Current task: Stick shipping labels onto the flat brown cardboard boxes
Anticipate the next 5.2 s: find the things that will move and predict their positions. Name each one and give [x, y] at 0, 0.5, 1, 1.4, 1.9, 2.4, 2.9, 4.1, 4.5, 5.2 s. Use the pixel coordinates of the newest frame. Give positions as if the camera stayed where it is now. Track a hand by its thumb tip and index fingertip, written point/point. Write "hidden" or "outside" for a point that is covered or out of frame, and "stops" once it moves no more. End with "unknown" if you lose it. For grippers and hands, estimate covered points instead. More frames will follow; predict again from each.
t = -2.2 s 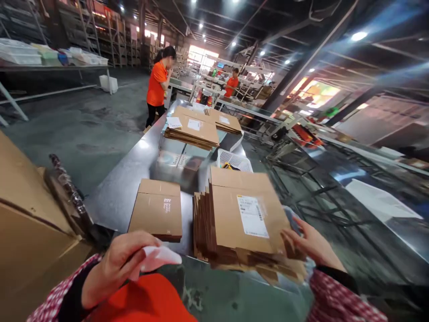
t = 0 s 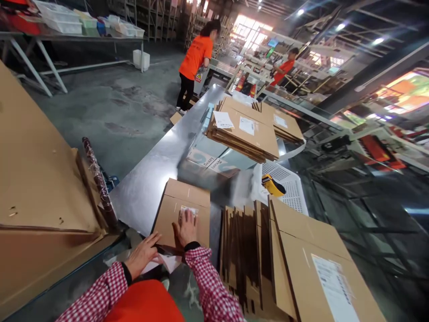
strip of shipping labels on backing paper: [163, 263] [168, 259] [194, 303] outside [182, 301] [171, 269] [162, 274] [156, 258] outside [193, 295]
flat brown cardboard box: [182, 215] [179, 217] [320, 265] [323, 284] [323, 284] [323, 284] [323, 284] [323, 284] hidden hidden
flat brown cardboard box: hidden hidden [180, 217] [180, 217] [180, 217] [180, 217] [180, 217] [183, 218] [327, 285] [327, 285]
white shipping label: [188, 216] [183, 219] [335, 280] [330, 291] [330, 291] [330, 291] [330, 291] [330, 291] hidden hidden
white shipping label: hidden hidden hidden hidden hidden hidden [189, 217] [181, 222] [337, 299] [337, 299]
left hand: [157, 254]/[156, 259] [155, 251]/[156, 258] [167, 295]/[177, 288] outside [179, 320]/[179, 287] [172, 266]/[169, 253] [156, 258]/[155, 262] [150, 246]/[154, 242] [178, 313]/[187, 299] [191, 310]/[187, 279]
right hand: [182, 221]/[189, 210] [205, 232]/[209, 223] outside outside [180, 306]/[187, 299] [180, 273]/[176, 272] [196, 216]/[198, 209] [214, 247]/[224, 229] outside [188, 311]/[183, 284]

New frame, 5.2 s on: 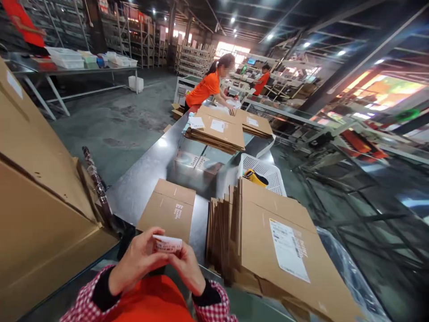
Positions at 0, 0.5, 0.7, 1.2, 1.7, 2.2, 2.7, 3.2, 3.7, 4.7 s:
strip of shipping labels on backing paper: [167, 245] [156, 238] [151, 237] [145, 233] [149, 243] [145, 235] [145, 232] [150, 253] [152, 247] [150, 250]
flat brown cardboard box: [169, 210] [169, 210] [169, 210] [169, 210] [169, 210] [169, 210] [166, 211] [283, 235] [301, 247] [301, 247]
white shipping label: hidden hidden hidden hidden [176, 217] [175, 212] [168, 213] [292, 240] [309, 252] [309, 252]
left hand: [164, 252]/[163, 235] [156, 231]/[155, 238] [154, 227]/[151, 235] [149, 222]/[148, 230] [138, 236]/[142, 238] [139, 234]/[143, 237] [141, 224]/[139, 235] [136, 250]/[146, 244] [136, 224]/[136, 206] [137, 246]/[136, 255]
right hand: [163, 254]/[161, 241] [161, 232]/[162, 232] [160, 227]/[160, 229] [153, 223]/[153, 227] [175, 205]/[179, 201] [164, 213]/[169, 203] [184, 223]/[189, 216] [364, 267]/[368, 253] [165, 257]/[160, 254] [189, 210]/[187, 210]

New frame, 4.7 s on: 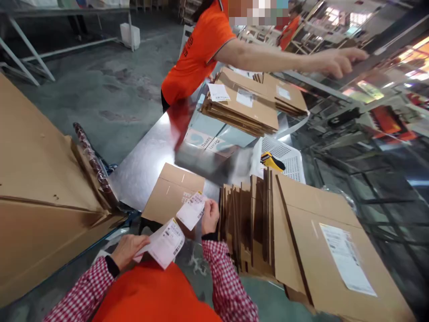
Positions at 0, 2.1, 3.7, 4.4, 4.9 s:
strip of shipping labels on backing paper: [163, 244] [161, 278] [147, 238] [150, 231] [175, 255]
flat brown cardboard box: hidden [165, 196] [165, 196] [165, 196] [180, 191]
white shipping label: [192, 210] [329, 251] stops
white shipping label: hidden hidden [180, 195] [168, 199] [180, 196]
left hand: [149, 241]/[148, 248] [151, 285]/[159, 284] [135, 229]/[137, 231] [141, 219]/[141, 226] unknown

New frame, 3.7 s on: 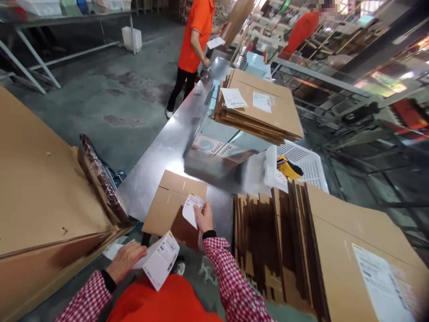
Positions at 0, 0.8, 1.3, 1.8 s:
strip of shipping labels on backing paper: [160, 259] [162, 250] [196, 291] outside
flat brown cardboard box: [174, 207] [174, 207] [195, 211] outside
white shipping label: [192, 210] [179, 212] [197, 217] outside
left hand: [147, 249]/[148, 251] [152, 237]/[152, 243] unknown
right hand: [195, 207]/[196, 205] [188, 215]/[195, 207] [228, 246]/[241, 223] outside

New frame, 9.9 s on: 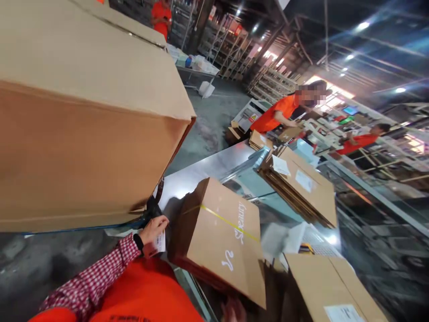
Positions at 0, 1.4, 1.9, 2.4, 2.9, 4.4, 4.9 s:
strip of shipping labels on backing paper: [158, 241] hidden hidden hidden [169, 266] outside outside
yellow plastic strap: [228, 224] [230, 225] [239, 227] [249, 229] outside hidden outside
left hand: [170, 223]/[170, 226] [185, 214]/[185, 213] unknown

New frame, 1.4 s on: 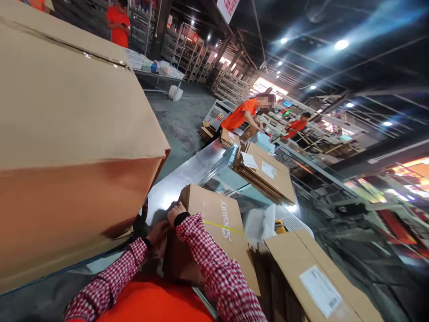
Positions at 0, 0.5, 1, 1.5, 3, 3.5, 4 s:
strip of shipping labels on backing paper: hidden hidden hidden [167, 295] outside outside hidden
yellow plastic strap: [218, 225] [225, 226] [234, 227] [362, 189] outside outside hidden

